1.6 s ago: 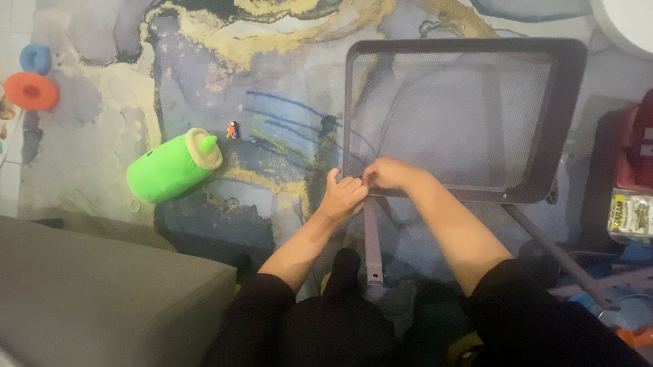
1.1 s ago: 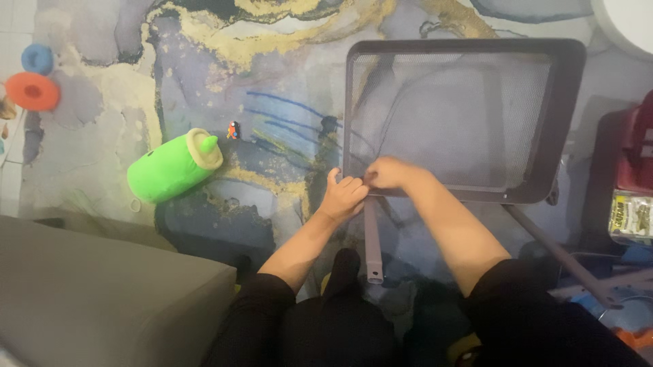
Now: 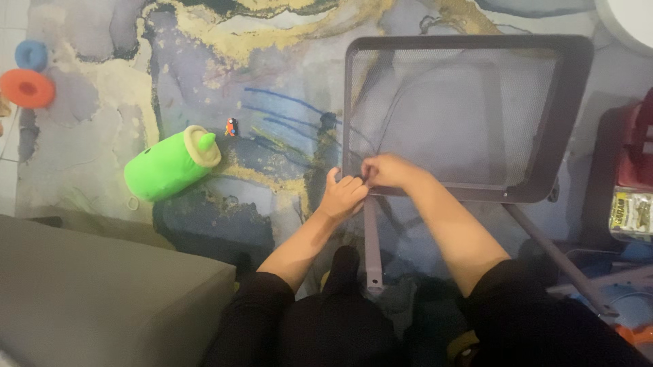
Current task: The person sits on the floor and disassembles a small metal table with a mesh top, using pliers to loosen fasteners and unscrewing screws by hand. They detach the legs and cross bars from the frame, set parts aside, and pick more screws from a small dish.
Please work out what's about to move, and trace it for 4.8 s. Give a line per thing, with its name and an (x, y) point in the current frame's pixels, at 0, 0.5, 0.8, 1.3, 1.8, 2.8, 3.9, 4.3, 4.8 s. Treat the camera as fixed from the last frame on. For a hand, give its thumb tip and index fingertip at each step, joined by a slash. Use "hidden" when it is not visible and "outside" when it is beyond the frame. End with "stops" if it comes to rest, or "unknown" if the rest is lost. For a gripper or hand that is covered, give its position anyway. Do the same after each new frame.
dark metal mesh tray with legs: (463, 118) (462, 119) (462, 119) (463, 118) (463, 119) (464, 120) (452, 145) (412, 199) hidden
left hand: (364, 193)/(362, 193) (363, 194)/(361, 193) (364, 195)/(361, 193) (362, 194)/(360, 193) (362, 196)/(361, 193) (365, 192)/(363, 192) (359, 188)/(359, 167) (279, 310)/(267, 300) outside
right hand: (369, 185)/(368, 176) (368, 181)/(369, 180) (367, 178)/(372, 181) (368, 181)/(372, 181) (368, 181)/(372, 182) (367, 183)/(369, 183) (397, 124)/(394, 126) (405, 115)/(410, 115) outside

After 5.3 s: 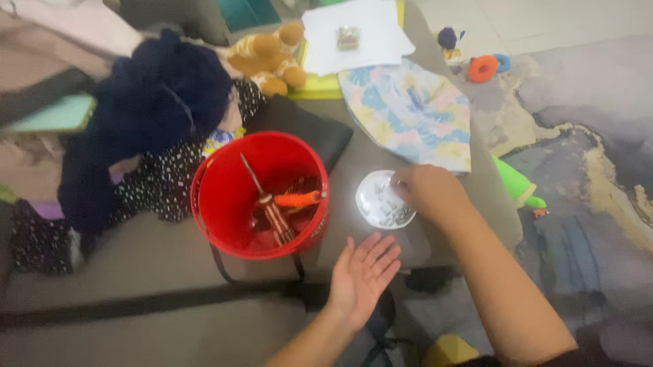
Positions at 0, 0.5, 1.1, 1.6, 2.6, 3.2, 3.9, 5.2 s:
small bunch of silver screws: hidden hidden hidden (363, 241) (352, 253) (358, 254) hidden hidden
left hand: (347, 239)/(379, 235) (345, 237)/(377, 234) (337, 237)/(376, 231) (340, 231)/(369, 220) (342, 242)/(362, 225) (345, 238)/(368, 228) (383, 272)/(392, 277) (510, 334)/(500, 326)
right hand: (400, 189)/(399, 185) (398, 193)/(398, 187) (403, 195)/(403, 189) (380, 237)/(369, 231) (393, 209)/(387, 204) (374, 225)/(369, 211) outside/(652, 287) outside

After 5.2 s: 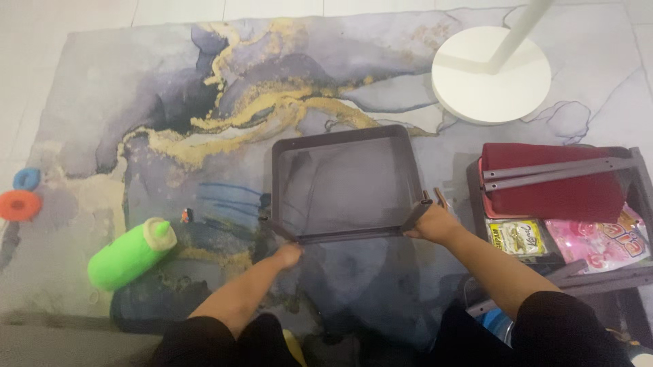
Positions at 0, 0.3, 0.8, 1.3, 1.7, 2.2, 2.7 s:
dark metal mesh tray with legs: (347, 183) (343, 190) (332, 191) (324, 190) (340, 190) (332, 206) (330, 205)
left hand: (307, 253)/(303, 255) (301, 233)/(298, 233) (298, 229)/(303, 230) (322, 246)/(321, 259) (315, 248)/(317, 242) (262, 216)/(257, 225) (265, 245)/(255, 242)
right hand: (409, 237)/(409, 226) (394, 253)/(410, 248) (352, 248)/(350, 235) (407, 196)/(401, 183) (416, 230)/(419, 220) (352, 305)/(349, 300) (372, 256)/(381, 268)

